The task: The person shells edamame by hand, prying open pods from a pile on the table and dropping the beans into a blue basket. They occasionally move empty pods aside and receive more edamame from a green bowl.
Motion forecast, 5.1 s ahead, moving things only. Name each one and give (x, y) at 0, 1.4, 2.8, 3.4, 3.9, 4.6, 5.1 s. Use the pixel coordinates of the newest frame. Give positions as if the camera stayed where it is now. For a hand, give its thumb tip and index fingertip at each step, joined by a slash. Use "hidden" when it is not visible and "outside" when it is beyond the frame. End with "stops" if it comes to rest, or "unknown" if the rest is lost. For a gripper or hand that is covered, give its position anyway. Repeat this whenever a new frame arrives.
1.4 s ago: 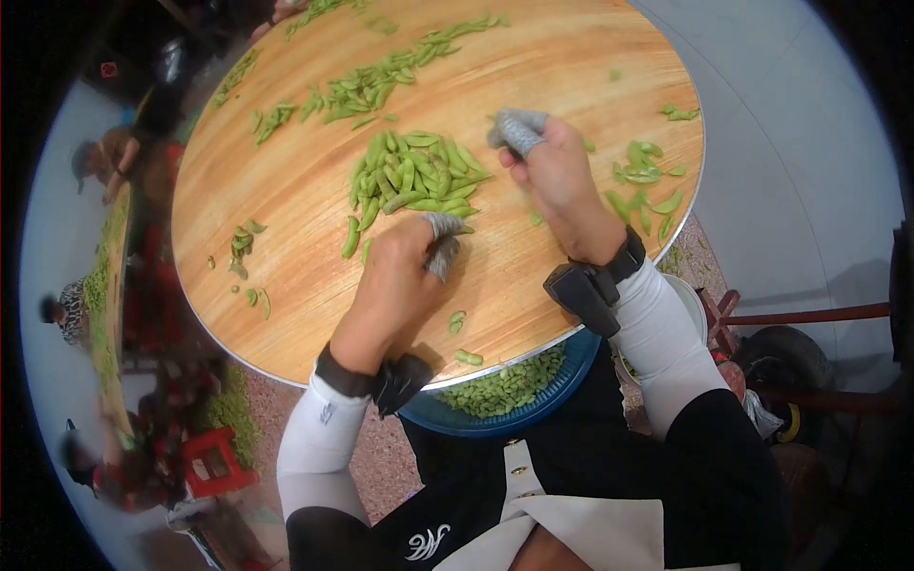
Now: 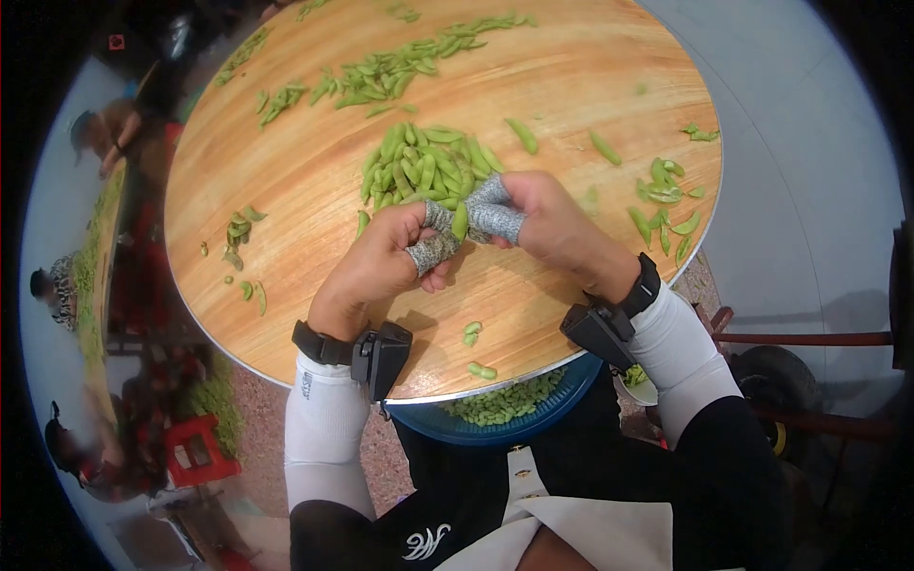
green edamame pod: (460, 220) (458, 217) (526, 127) (527, 128) hidden hidden hidden
green edamame pod: hidden hidden (521, 350) (501, 338) (542, 211) hidden hidden
green edamame pod: hidden hidden hidden hidden hidden (503, 225) (484, 212)
left hand: (446, 248)/(453, 245) (444, 199)/(450, 204) (490, 332)/(505, 314) (481, 335)/(488, 317) (529, 198)/(533, 176) (488, 227)/(482, 214) (425, 202)/(429, 192)
right hand: (477, 219)/(474, 221) (476, 215)/(471, 219) (552, 127)/(541, 111) (548, 129)/(535, 120) (630, 104)/(623, 101) (575, 116)/(567, 110) (486, 194)/(475, 195)

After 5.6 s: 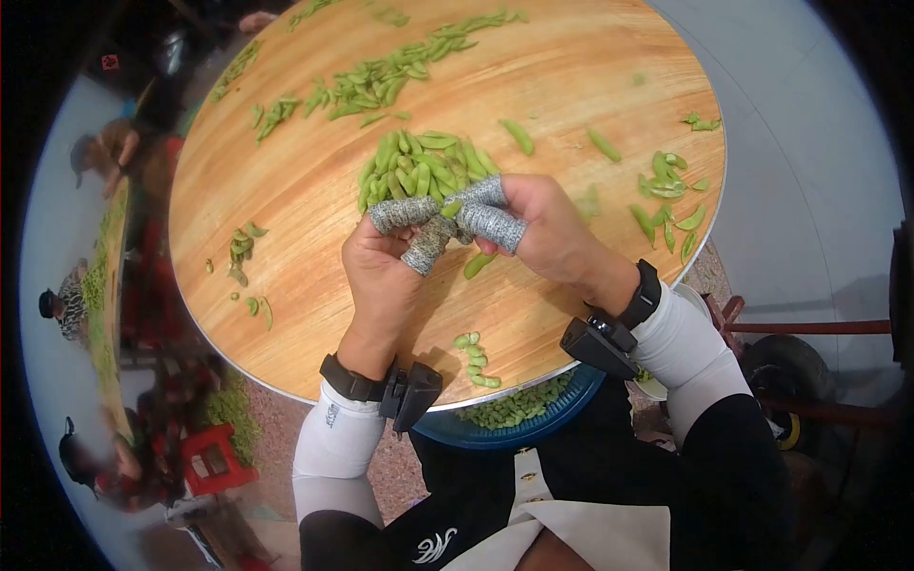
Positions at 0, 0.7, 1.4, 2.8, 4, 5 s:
green edamame pod: (451, 208) (453, 212) (453, 209) (444, 220) (476, 180) hidden
left hand: (439, 231)/(426, 206) (475, 246)/(442, 219) (459, 245)/(436, 227) (420, 203)/(435, 218) (426, 215)/(432, 194) (424, 223)/(416, 185)
right hand: (466, 215)/(462, 225) (472, 209)/(470, 215) (466, 216)/(457, 217) (466, 232)/(461, 231) (492, 188)/(480, 174) (463, 236)/(453, 226)

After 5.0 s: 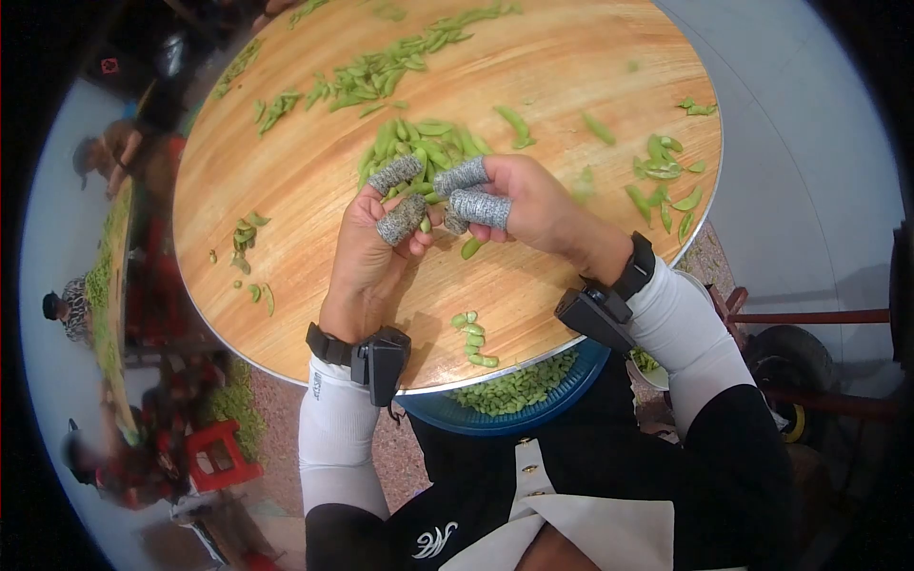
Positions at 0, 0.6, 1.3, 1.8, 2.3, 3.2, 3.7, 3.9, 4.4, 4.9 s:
green edamame pod: (473, 246) (473, 246) (473, 246) (473, 246) (473, 246) (577, 204) (588, 183) (592, 176) stops
handful of shelled edamame beans: (473, 340) (473, 340) (473, 340) (473, 340) (473, 340) (496, 369) hidden hidden hidden hidden
left hand: (420, 200)/(412, 166) (432, 207)/(418, 175) (415, 200)/(396, 172) (418, 201)/(399, 173) (381, 182)/(401, 158) (503, 347)/(495, 326) (380, 243)/(367, 234) (383, 242)/(374, 233) (369, 191)/(364, 182) (370, 193)/(370, 174)
right hand: (457, 211)/(447, 203) (462, 201)/(452, 193) (460, 202)/(447, 191) (451, 238)/(445, 229) (452, 211)/(441, 194) (584, 191)/(569, 178) (450, 132)/(446, 145) (437, 158)/(435, 167) (415, 202)/(401, 163) (432, 164)/(428, 151)

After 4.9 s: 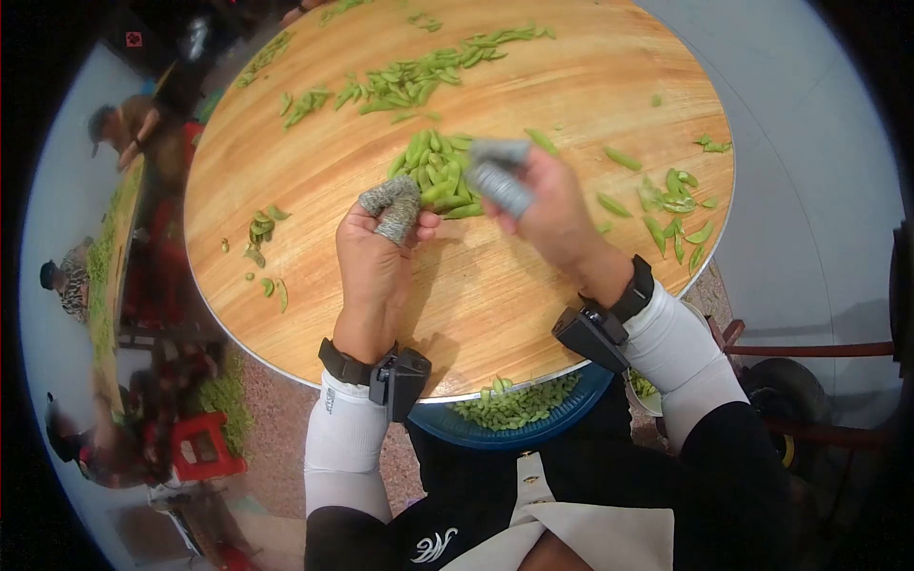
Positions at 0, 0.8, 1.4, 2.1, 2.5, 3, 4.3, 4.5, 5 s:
green edamame pod: (430, 196) (451, 205) (455, 211) (456, 199) (455, 207) (453, 207) (454, 224) (451, 230) (458, 223)
left hand: (410, 200)/(410, 181) (442, 219)/(445, 213) (464, 216)/(455, 203) (443, 216)/(454, 223) (460, 220)/(462, 216) (427, 196)/(446, 214) (446, 225)/(458, 221) (445, 224)/(459, 215) (460, 235)/(457, 207)
right hand: (478, 179)/(472, 165) (468, 208)/(461, 211) (475, 204)/(470, 208) (473, 201)/(470, 208) (473, 206)/(470, 214) (472, 213)/(467, 216) (478, 224)/(482, 217) (478, 226)/(484, 224) (472, 221)/(476, 220)

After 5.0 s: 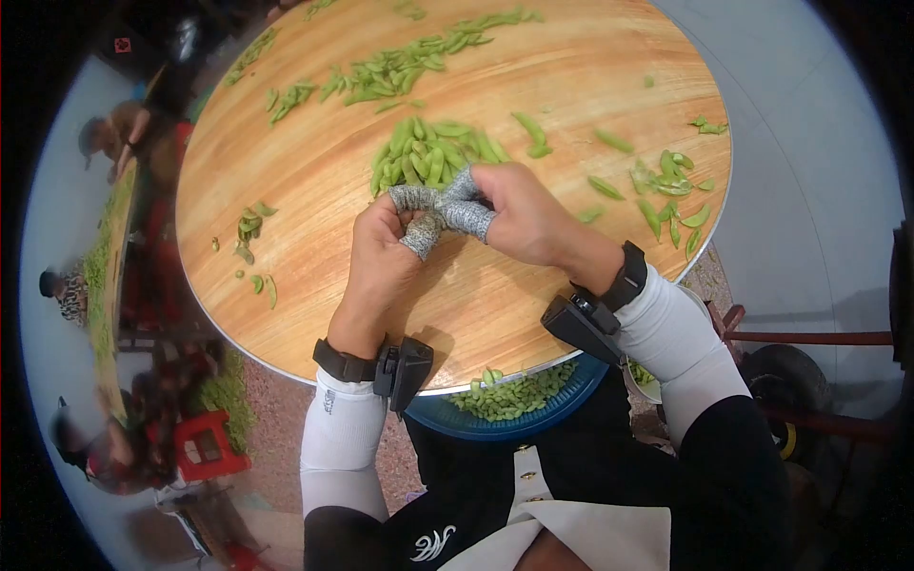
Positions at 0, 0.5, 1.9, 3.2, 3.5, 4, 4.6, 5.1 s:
green edamame pod: (440, 211) (536, 150) hidden hidden hidden hidden hidden hidden
left hand: (442, 224)/(438, 194) (487, 337)/(495, 310) (434, 202)/(429, 185) (436, 215)/(434, 189) (440, 214)/(430, 194) (414, 203)/(441, 209) (429, 206)/(441, 211) (394, 180)/(427, 186)
right hand: (454, 208)/(458, 208) (529, 121)/(534, 109) (455, 184)/(452, 196) (457, 183)/(456, 195) (461, 171)/(458, 179) (459, 176)/(455, 186) (451, 192)/(446, 197) (453, 189)/(451, 197)

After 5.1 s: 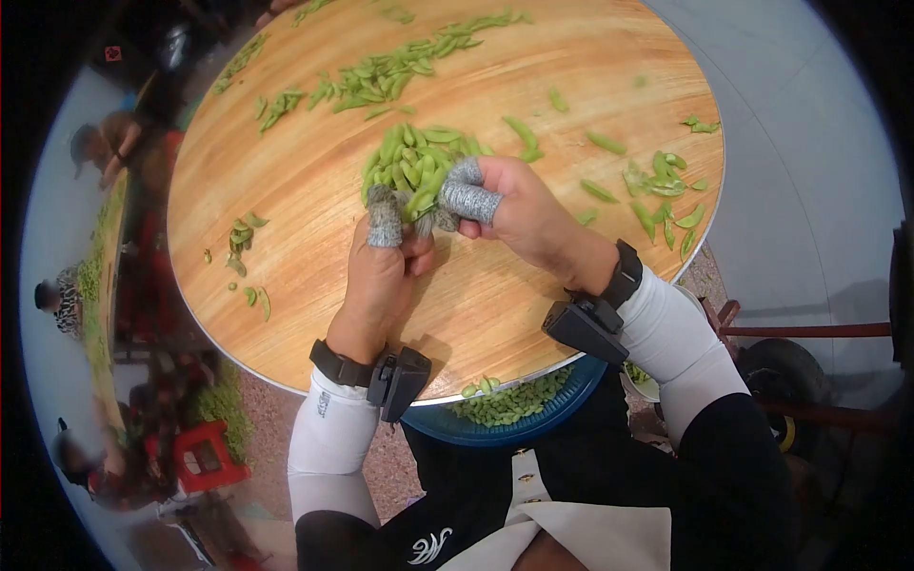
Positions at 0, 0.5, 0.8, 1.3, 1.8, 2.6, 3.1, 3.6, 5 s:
green edamame pod: (426, 193) (428, 202) (432, 192) (445, 196) (421, 193) (431, 212) (431, 205) (430, 211) (428, 212)
left hand: (385, 191)/(419, 196) (408, 205)/(420, 210) (416, 208)/(431, 209) (463, 271)/(461, 228) (418, 217)/(425, 214) (429, 232)/(441, 224) (433, 225)/(435, 207) (415, 215)/(436, 223) (406, 226)/(430, 224)
right hand: (445, 199)/(443, 207) (444, 216)/(445, 222) (453, 184)/(453, 198) (465, 176)/(466, 188) (449, 194)/(450, 207) (445, 209)/(444, 212) (445, 207)/(442, 205) (445, 212)/(444, 209) (447, 215)/(427, 194)

